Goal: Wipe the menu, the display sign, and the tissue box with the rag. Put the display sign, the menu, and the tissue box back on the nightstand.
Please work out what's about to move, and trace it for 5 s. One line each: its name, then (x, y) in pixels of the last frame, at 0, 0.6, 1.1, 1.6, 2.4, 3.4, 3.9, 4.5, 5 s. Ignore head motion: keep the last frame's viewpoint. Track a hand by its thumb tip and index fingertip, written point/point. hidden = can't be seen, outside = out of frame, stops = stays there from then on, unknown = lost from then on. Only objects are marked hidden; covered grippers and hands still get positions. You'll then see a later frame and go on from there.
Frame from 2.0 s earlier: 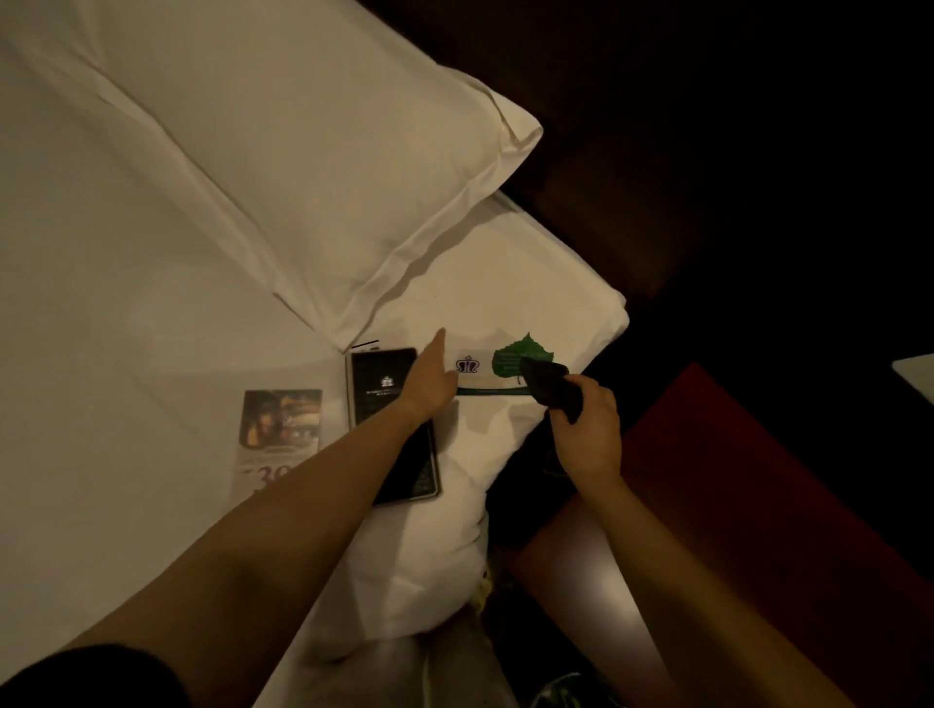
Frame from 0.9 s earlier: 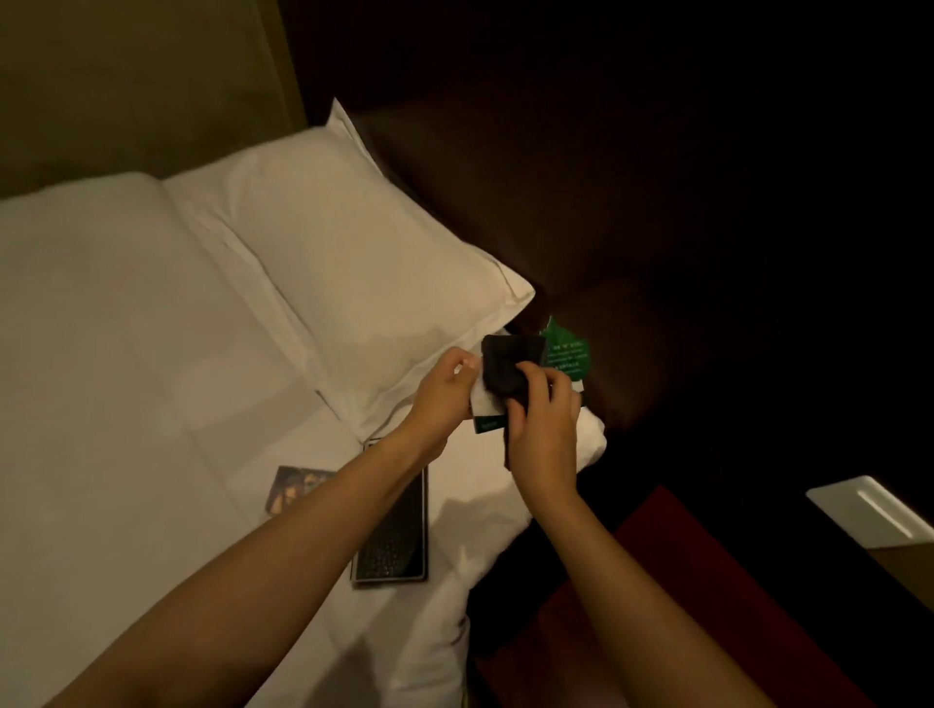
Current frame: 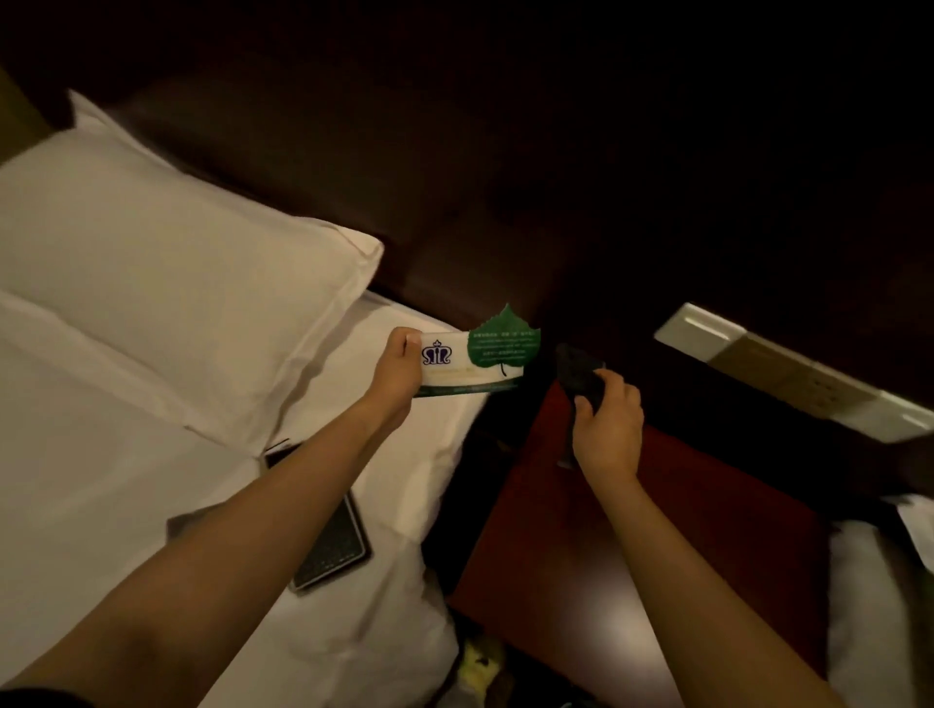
white display sign with green leaf: (473, 358) (608, 407) stops
dark rag: (579, 382) (675, 526) (653, 555) (651, 578) (655, 585) stops
acrylic menu stand marked 39: (190, 524) (190, 524) (190, 524) (190, 524) (190, 524) (205, 556) (205, 534) (393, 401) (567, 419)
left hand: (411, 337)/(425, 343) (573, 378)/(583, 383) (573, 380)/(582, 384) (572, 378)/(580, 379) (397, 437)/(380, 407) (191, 579)/(162, 574) (172, 552)/(175, 552) (387, 413)/(371, 395) (547, 434)/(547, 393)
right hand: (584, 393)/(599, 368) (681, 540)/(694, 523) (643, 579)/(655, 563) (631, 607)/(658, 585) (472, 438)/(485, 410) (211, 561)/(222, 523) (204, 540)/(222, 510) (405, 420)/(423, 389) (589, 442)/(614, 413)

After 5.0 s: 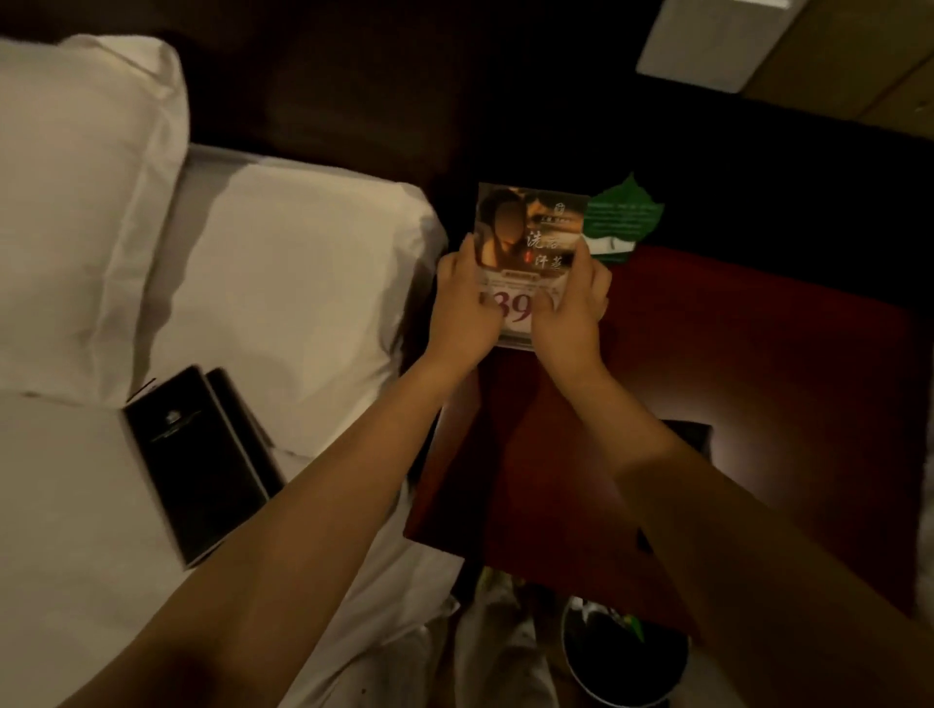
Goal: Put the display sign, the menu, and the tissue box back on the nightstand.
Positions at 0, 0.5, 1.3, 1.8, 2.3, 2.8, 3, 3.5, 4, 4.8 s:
acrylic menu stand marked 39: (525, 266) (680, 255) (696, 239) stops
black leather tissue box: (200, 461) (200, 461) (200, 461) (200, 461) (200, 461) (200, 461) (200, 461) (203, 459) (246, 422) (526, 385)
left hand: (480, 296)/(472, 229) (647, 281)/(656, 217) (674, 269)/(687, 202) (599, 231)/(599, 173) (460, 290)/(460, 234) (275, 384)/(251, 338) (193, 434)/(153, 394) (166, 465)/(154, 471) (214, 414)/(219, 415) (519, 369)/(485, 336)
right hand: (548, 293)/(584, 238) (719, 288)/(751, 240) (740, 256)/(774, 217) (728, 292)/(760, 261) (547, 317)/(564, 289) (343, 372)/(355, 341) (267, 413)/(281, 384) (204, 445)/(234, 423) (250, 403)/(286, 392) (549, 382)/(574, 377)

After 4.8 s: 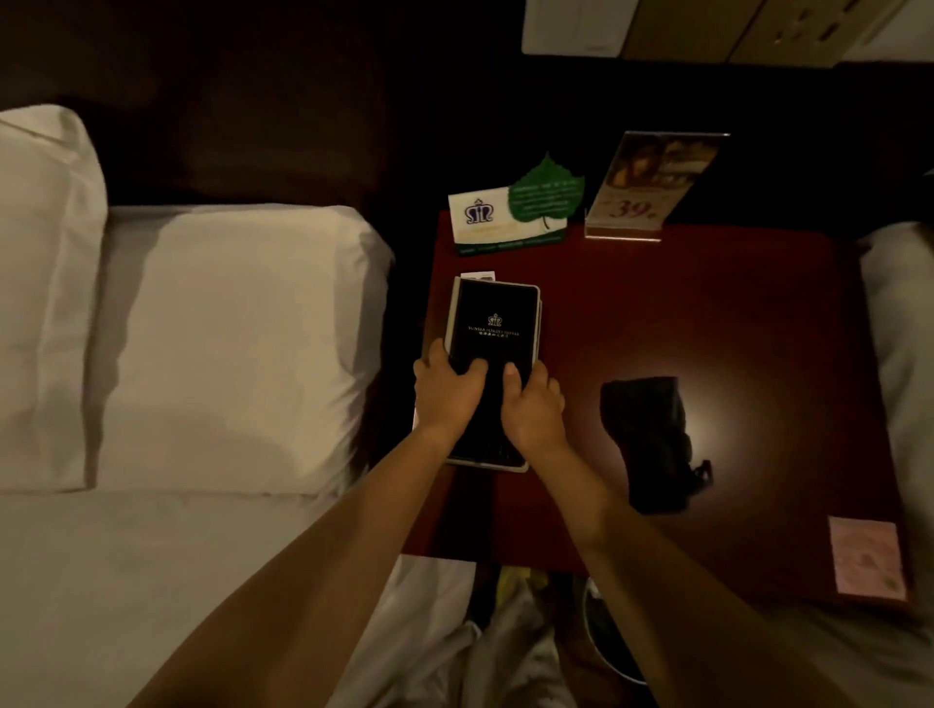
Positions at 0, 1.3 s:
left hand: (480, 357)/(443, 333) (480, 222)/(440, 196)
right hand: (512, 363)/(537, 356) (559, 239)/(576, 228)

